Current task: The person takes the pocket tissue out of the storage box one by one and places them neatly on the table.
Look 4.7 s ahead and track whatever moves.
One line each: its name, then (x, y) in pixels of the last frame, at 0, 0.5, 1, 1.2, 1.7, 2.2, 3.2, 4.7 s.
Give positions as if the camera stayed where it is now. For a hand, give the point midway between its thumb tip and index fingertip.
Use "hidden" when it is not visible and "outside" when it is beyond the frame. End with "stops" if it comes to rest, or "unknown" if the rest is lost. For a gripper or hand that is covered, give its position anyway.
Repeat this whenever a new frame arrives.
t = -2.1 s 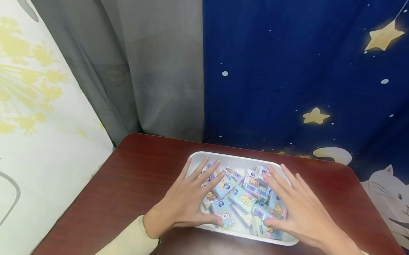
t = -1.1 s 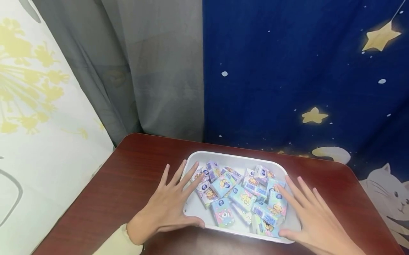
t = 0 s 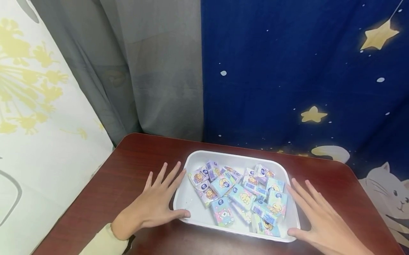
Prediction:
light blue pocket tissue pack: (264, 212) (264, 212) (264, 211) (265, 210) (271, 203) (295, 178) (292, 171) (295, 170)
left hand: (184, 191) (179, 176) (180, 180) (180, 180) stops
right hand: (283, 209) (266, 208) (256, 215) (257, 214) (264, 205) (288, 179) (286, 173) (279, 203)

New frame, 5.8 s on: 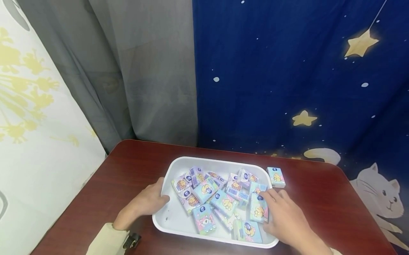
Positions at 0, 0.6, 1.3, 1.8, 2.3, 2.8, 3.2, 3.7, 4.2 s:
light blue pocket tissue pack: (259, 208) (266, 196) (282, 184) (293, 178) (293, 176) (291, 178) stops
right hand: (258, 212) (265, 199) (284, 185) (293, 178) (292, 176) stops

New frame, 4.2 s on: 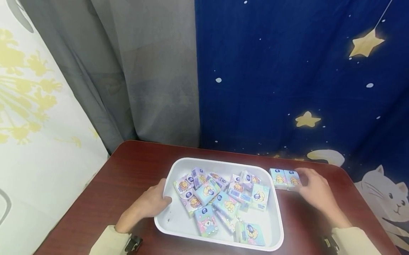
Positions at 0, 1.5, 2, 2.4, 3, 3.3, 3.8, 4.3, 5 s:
blue and pink pocket tissue pack: (259, 197) (257, 198) (258, 194) (264, 188) (283, 181) (296, 179) (311, 179) (310, 180) (308, 180)
right hand: (293, 179) (258, 196) (256, 198) (262, 192) (282, 186) (295, 182) (312, 181) (310, 182) (307, 183)

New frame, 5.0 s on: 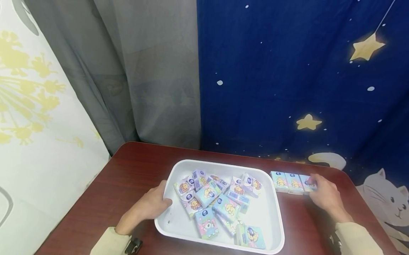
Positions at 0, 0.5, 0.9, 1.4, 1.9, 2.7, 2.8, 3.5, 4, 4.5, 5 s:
light blue pocket tissue pack: (227, 208) (227, 208) (227, 208) (227, 208) (227, 208) (226, 210) (227, 211) (238, 202) (261, 190) (289, 178) (313, 178)
right hand: (308, 186) (307, 187) (295, 186) (257, 190) (226, 202) (224, 203) (226, 204) (234, 203) (259, 189) (286, 178) (311, 179)

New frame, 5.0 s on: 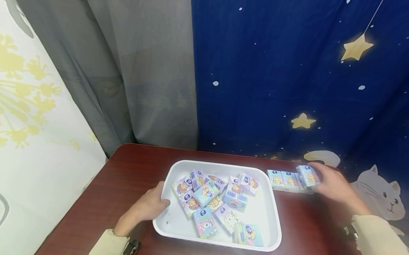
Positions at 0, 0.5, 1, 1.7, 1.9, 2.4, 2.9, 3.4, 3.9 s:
light blue pocket tissue pack: (308, 176) (320, 180) (319, 182) stops
right hand: (306, 177) (320, 179) unknown

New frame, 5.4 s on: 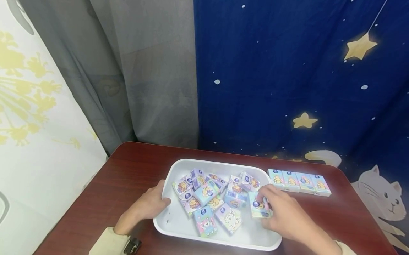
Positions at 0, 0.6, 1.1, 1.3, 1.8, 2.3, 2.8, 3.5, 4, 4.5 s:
blue and green pocket tissue pack: (260, 205) (285, 196) (286, 202) (285, 203) (284, 201) (283, 198) (282, 197) (282, 195) stops
right hand: (257, 215) (283, 204) (284, 207) (282, 209) (282, 208) (280, 205) (280, 203) (261, 193) (239, 195) (231, 200)

